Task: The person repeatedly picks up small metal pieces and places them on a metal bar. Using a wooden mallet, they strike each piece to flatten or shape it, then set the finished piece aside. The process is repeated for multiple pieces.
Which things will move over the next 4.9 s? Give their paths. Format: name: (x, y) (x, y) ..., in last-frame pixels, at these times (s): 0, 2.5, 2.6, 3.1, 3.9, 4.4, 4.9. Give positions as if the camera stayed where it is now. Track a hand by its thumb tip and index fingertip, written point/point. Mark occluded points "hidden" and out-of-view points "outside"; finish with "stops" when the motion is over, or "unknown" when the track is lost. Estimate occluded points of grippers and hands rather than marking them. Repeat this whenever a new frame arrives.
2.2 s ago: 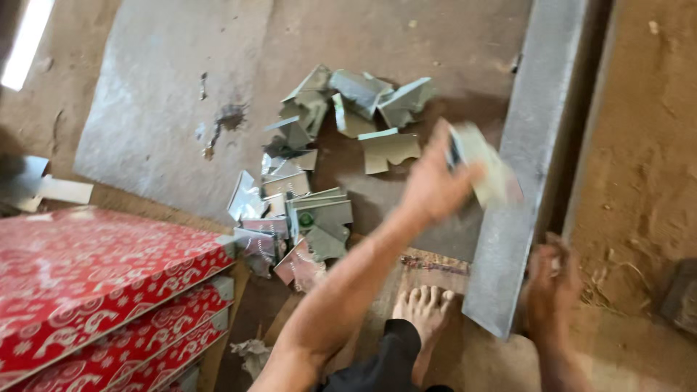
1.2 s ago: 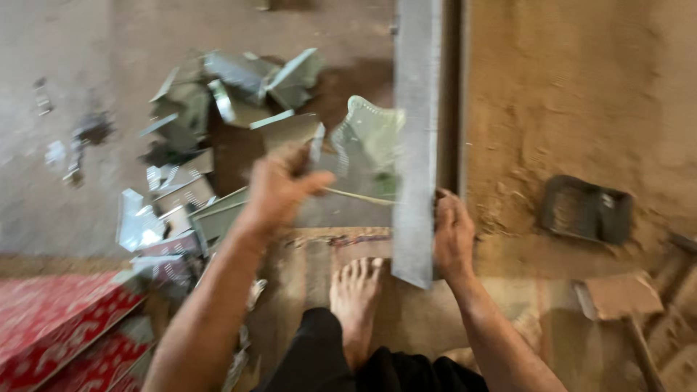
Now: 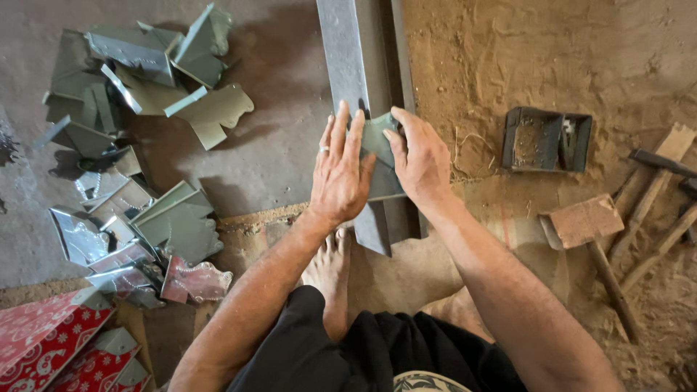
green metal corner piece: (379, 155) outside stops
green metal corner piece: (180, 225) (354, 144) (368, 144) (373, 155) (373, 161) (374, 158) (179, 82)
left hand: (372, 154)/(358, 110) (319, 168)/(322, 151) (346, 172)/(344, 160) (360, 182)/(359, 173) (386, 170)/(358, 115) (387, 172)/(355, 116) (185, 137)/(122, 114)

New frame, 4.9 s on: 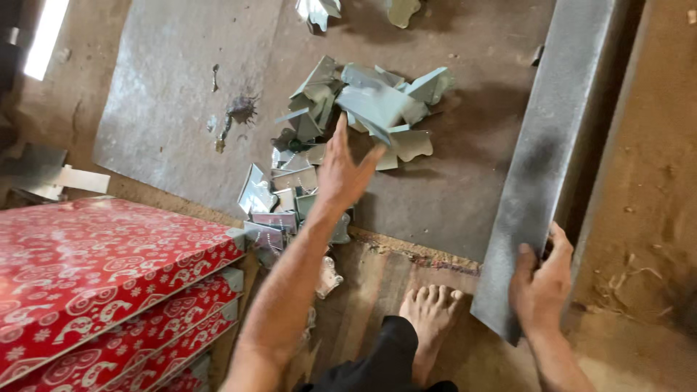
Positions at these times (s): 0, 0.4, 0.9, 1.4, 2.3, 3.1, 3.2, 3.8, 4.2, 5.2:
green metal corner piece: (376, 112) (312, 42) stops
green metal corner piece: (333, 225) (340, 210) (535, 233) (533, 250) (532, 254) (458, 154) (402, 119) (384, 95) stops
silver metal corner piece: hidden hidden (321, 218) (321, 218) (321, 218) (321, 218) (321, 218) (333, 213) (419, 173) (539, 256)
left hand: (377, 159)/(342, 125) (346, 199)/(351, 174) (492, 246)/(497, 232) (504, 259)/(505, 244) (550, 276)/(534, 201) (449, 160)/(404, 120) (402, 146)/(361, 113) (337, 207)/(347, 195) (378, 174)/(388, 154) (526, 239)/(532, 206)
right hand: (525, 247)/(554, 225) (528, 250)/(553, 225) (639, 251)/(628, 241) (548, 235)/(584, 216) (567, 235)/(571, 220) (545, 242)/(558, 229) (526, 245)/(550, 228) (527, 244)/(552, 223) (535, 239)/(550, 222) (547, 239)/(572, 219)

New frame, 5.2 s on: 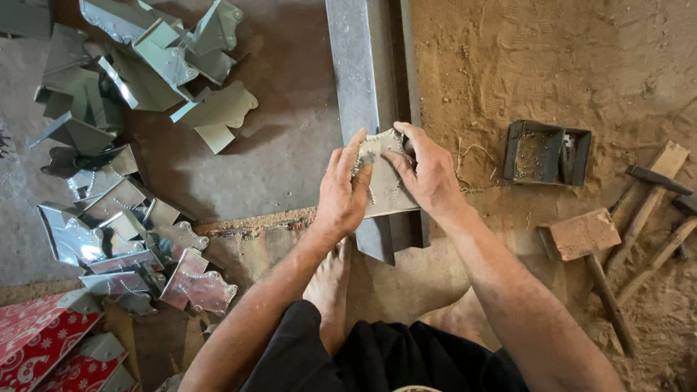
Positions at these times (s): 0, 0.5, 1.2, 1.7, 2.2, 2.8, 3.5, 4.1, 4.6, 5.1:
silver metal corner piece: (383, 174) (384, 173) (385, 176) (380, 175) (379, 174) (391, 159) (175, 164) stops
left hand: (368, 163)/(360, 127) (370, 168)/(363, 127) (375, 170)/(364, 129) (398, 185)/(363, 122) (338, 184)/(326, 164) (232, 230)/(219, 213) (103, 246)/(118, 227) (355, 195)/(355, 181) (367, 163)/(357, 123) (393, 179)/(363, 123)
right hand: (386, 154)/(398, 125) (391, 149)/(400, 125) (394, 150)/(401, 128) (386, 155)/(384, 131) (412, 169)/(413, 151) (374, 163)/(397, 110) (369, 169)/(367, 149) (401, 137)/(412, 116) (386, 151)/(403, 122) (395, 146)/(398, 126)

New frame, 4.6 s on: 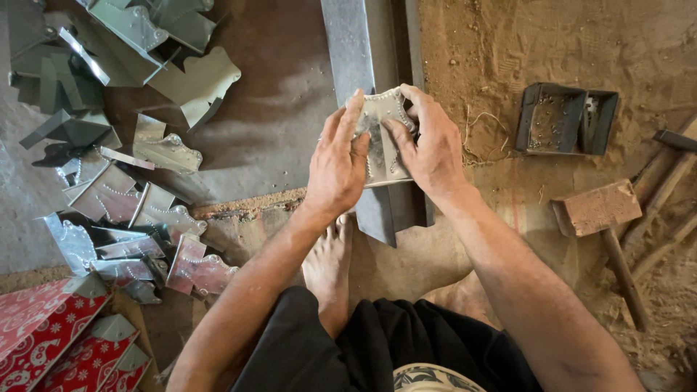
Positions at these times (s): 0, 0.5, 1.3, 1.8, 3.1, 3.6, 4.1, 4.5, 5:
silver metal corner piece: (381, 138) (383, 141) (363, 134) (33, 21) (33, 21) (33, 21) (33, 21) (33, 21) hidden
silver metal corner piece: (199, 268) (199, 268) (199, 268) (202, 265) (381, 147) (385, 148) (377, 143) (278, 103) (39, 2)
left hand: (366, 137)/(353, 91) (395, 154)/(360, 90) (338, 143)/(292, 82) (180, 235)/(164, 217) (359, 155)/(335, 114) (393, 154)/(364, 95) (400, 156)/(360, 86) (241, 109)/(185, 65) (125, 170)/(133, 142)
right hand: (387, 123)/(405, 88) (396, 117)/(400, 93) (427, 103)/(427, 88) (369, 154)/(383, 113) (380, 125)/(402, 94) (397, 115)/(399, 96) (384, 119)/(379, 101) (386, 129)/(397, 102) (369, 149)/(382, 111)

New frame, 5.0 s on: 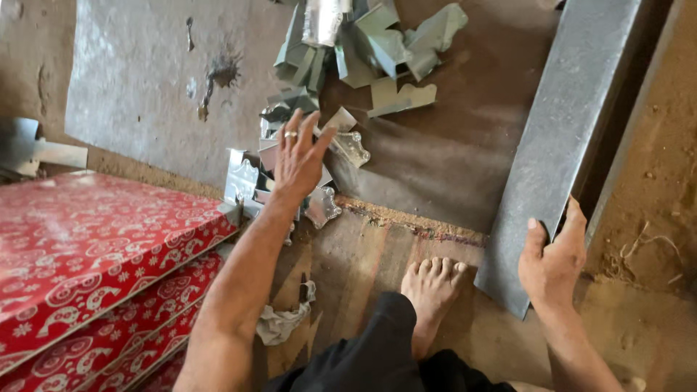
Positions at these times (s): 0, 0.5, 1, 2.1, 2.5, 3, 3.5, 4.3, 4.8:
silver metal corner piece: (346, 136) (361, 102) stops
silver metal corner piece: (319, 201) (319, 201) (320, 201) (560, 219) (551, 225) (562, 228) (551, 221) (559, 178) (569, 179)
left hand: (314, 149)/(332, 131) (326, 167)/(318, 133) (318, 191)/(324, 151) (516, 224)/(512, 217) (523, 229)/(516, 202) (560, 225)/(566, 172) (578, 239)/(562, 167) (560, 175)/(534, 121) (591, 187)/(567, 145)
right hand: (536, 222)/(569, 194) (535, 222)/(567, 198) (535, 220)/(565, 194) (689, 214)/(690, 197) (570, 209)/(606, 189) (580, 204)/(605, 190) (563, 205)/(567, 186) (600, 244)/(634, 225) outside

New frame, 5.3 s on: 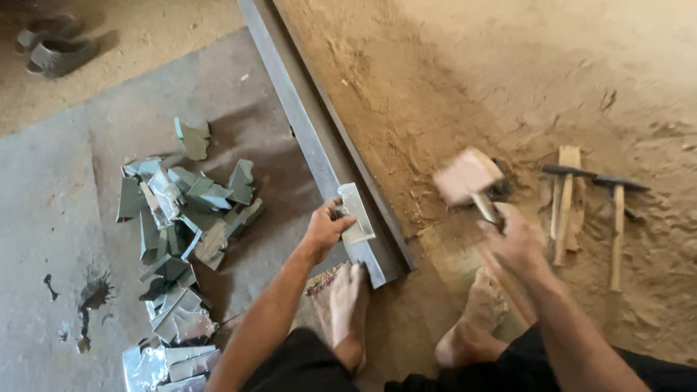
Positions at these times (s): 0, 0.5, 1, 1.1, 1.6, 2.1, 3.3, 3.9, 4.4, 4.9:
wooden mallet: (468, 176) (445, 146) (391, 180) (455, 145) (382, 202) (417, 225) (407, 137) (393, 201) (415, 217) (415, 217)
silver metal corner piece: (354, 212) (362, 226) (362, 225) (363, 225) (359, 224) (326, 231) (358, 222) (360, 217) (236, 199) (295, 189)
left hand: (356, 216)/(349, 197) (349, 223)/(346, 218) (349, 223)/(345, 220) (349, 223)/(345, 220) (349, 225)/(344, 218) (306, 212)/(308, 180) (330, 188)/(326, 199) (329, 186)/(328, 194) (195, 252)/(170, 249) (189, 317)/(183, 292)
right hand: (483, 226)/(492, 216) (437, 206)/(431, 226) (417, 216)/(417, 242) (440, 207)/(433, 231) (419, 235)/(419, 241) (431, 272)/(436, 286) (408, 209)/(405, 224) (417, 241)/(421, 254) (369, 282)/(376, 288) unknown

